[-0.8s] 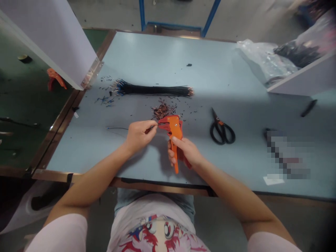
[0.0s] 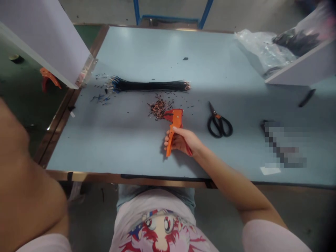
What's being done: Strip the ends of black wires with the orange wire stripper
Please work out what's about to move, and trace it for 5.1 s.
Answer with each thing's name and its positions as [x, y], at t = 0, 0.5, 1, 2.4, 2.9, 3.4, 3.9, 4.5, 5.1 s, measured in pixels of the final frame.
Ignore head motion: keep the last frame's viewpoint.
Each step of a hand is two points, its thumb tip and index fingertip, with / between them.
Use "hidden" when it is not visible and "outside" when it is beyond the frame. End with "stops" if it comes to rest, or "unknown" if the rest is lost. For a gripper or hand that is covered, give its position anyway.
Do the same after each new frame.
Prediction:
orange wire stripper: [175, 124] [176, 125] [173, 124] [172, 130] [170, 130] [171, 130] [172, 129] stops
single black wire: [126, 125] [126, 125] [115, 129] [126, 128] [125, 128] [124, 126] [124, 126] [123, 126] [123, 128]
right hand: [171, 129]/[168, 134] [172, 129]/[168, 133] [170, 130]/[167, 133] [170, 143]/[164, 143] [171, 144]/[164, 143] [168, 142]/[163, 145] [167, 141]/[165, 145] [166, 141]/[167, 147] [167, 137]/[173, 149]

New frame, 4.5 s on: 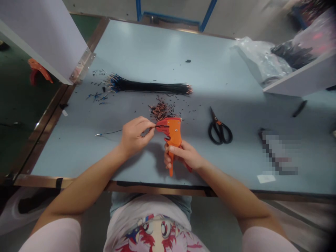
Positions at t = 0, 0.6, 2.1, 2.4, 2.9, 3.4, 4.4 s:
single black wire: [122, 130] [121, 132] [114, 135] [116, 134] [130, 145] [133, 147] [134, 149]
left hand: [153, 128]/[156, 129] [154, 128]/[156, 130] [146, 118]/[146, 118] [149, 120]/[148, 121] [167, 137]/[165, 138] [170, 142]/[170, 140] [172, 145]/[173, 144]
right hand: [168, 148]/[168, 153] [169, 144]/[175, 156] [175, 138]/[170, 142] [173, 144]/[167, 144] [177, 152]/[169, 150] [178, 155]/[169, 156] [178, 153]/[175, 159]

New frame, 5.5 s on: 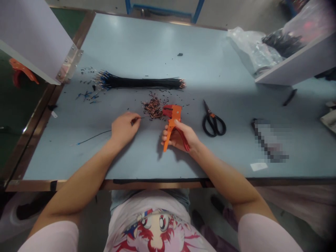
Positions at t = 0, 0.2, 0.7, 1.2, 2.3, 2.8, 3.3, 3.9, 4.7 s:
orange wire stripper: [174, 120] [176, 119] [182, 117] [168, 129] [168, 130] [168, 130] [169, 130] [168, 130] [186, 116]
single black wire: [110, 131] [105, 131] [112, 128] [108, 123] [112, 123] [112, 123] [112, 123] [111, 126] [102, 126]
left hand: [141, 120]/[142, 120] [135, 116]/[138, 114] [140, 119]/[142, 118] [142, 117]/[143, 117] [146, 123]/[148, 122] [147, 124]/[149, 123] [147, 124]/[149, 123] [147, 124]/[148, 126] [138, 115]/[139, 116]
right hand: [172, 120]/[168, 128] [172, 123]/[168, 129] [174, 126]/[171, 123] [164, 143]/[160, 140] [165, 144]/[160, 144] [164, 143]/[161, 146] [162, 144]/[162, 147] [162, 142]/[165, 151] [179, 119]/[176, 128]

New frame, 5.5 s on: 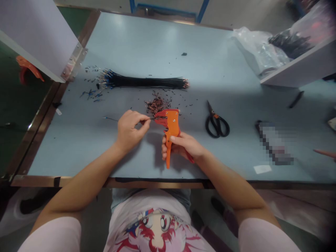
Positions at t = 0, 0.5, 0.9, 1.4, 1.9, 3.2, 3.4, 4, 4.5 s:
orange wire stripper: [172, 129] [171, 130] [171, 130] [172, 127] [180, 121] [172, 132] stops
single black wire: [117, 120] [119, 122] [119, 123] [119, 122] [110, 122] [121, 120] [120, 121] stops
left hand: [149, 120]/[150, 122] [150, 121]/[151, 123] [149, 122]/[150, 124] [151, 121]/[151, 125] [139, 112]/[140, 112] [150, 124]/[150, 123] stops
right hand: [170, 138]/[164, 142] [167, 139]/[163, 144] [166, 138]/[165, 146] [168, 132]/[169, 144] [179, 122]/[175, 129] [169, 142]/[163, 146] stops

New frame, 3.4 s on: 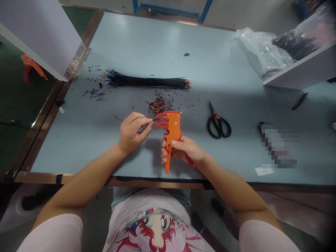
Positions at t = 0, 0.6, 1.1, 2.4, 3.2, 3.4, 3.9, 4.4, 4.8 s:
orange wire stripper: [174, 132] [173, 132] [173, 132] [173, 132] [179, 125] [191, 116] [180, 122] [184, 120] [177, 125]
single black wire: [122, 120] [121, 123] [121, 121] [121, 121] [119, 120] [130, 120] [131, 120] [119, 121] [119, 117]
left hand: [151, 123]/[152, 122] [151, 123]/[152, 122] [151, 124]/[153, 123] [152, 124]/[154, 123] [149, 119]/[151, 120] [144, 114]/[145, 116] [144, 116]/[145, 117] [147, 117]/[148, 116] [148, 117]/[149, 117]
right hand: [171, 143]/[164, 146] [171, 144]/[164, 147] [170, 144]/[164, 147] [167, 142]/[167, 149] [177, 126]/[175, 135] [186, 117]/[182, 126] [178, 128]/[172, 130] [179, 127]/[174, 129] [173, 134]/[169, 134]

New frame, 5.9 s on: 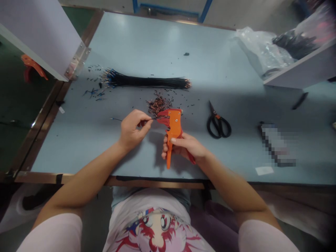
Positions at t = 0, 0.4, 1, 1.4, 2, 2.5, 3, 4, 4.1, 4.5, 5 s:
orange wire stripper: [174, 129] [176, 130] [177, 132] [176, 131] [182, 119] [178, 125] [175, 129] [175, 130] [175, 130] [174, 131] [185, 120]
single black wire: [121, 120] [128, 124] [137, 131] [138, 132] [122, 126] [118, 118] [120, 117] [121, 118] [121, 118] [125, 118] [134, 122]
left hand: [151, 121]/[151, 121] [158, 126]/[157, 130] [168, 135]/[168, 134] [168, 136]/[167, 135] [152, 123]/[154, 121] [146, 116]/[148, 116] [150, 120]/[152, 120] [151, 121]/[153, 121] [151, 121]/[153, 121] [152, 122]/[154, 122] [146, 116]/[148, 117]
right hand: [171, 140]/[166, 142] [173, 143]/[166, 143] [174, 141]/[169, 147] [173, 140]/[172, 149] [179, 121]/[175, 128] [173, 133]/[169, 137] [170, 138]/[166, 142] [170, 138]/[166, 144] [170, 138]/[166, 144] [168, 140]/[169, 150] [181, 124]/[179, 135]

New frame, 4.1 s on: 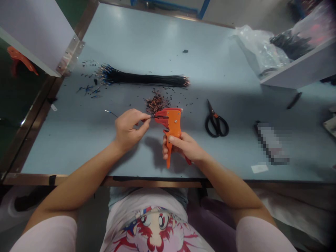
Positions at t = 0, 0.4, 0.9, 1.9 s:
orange wire stripper: [174, 129] [172, 130] [184, 119] [172, 129]
single black wire: [117, 116] [122, 117] [131, 121] [123, 117]
left hand: [149, 119]/[151, 120] [151, 121]/[152, 121] [144, 115]/[146, 115] [150, 120]/[153, 121]
right hand: [168, 137]/[165, 144] [166, 139]/[167, 149] [180, 123]/[177, 134] [167, 139]/[163, 145]

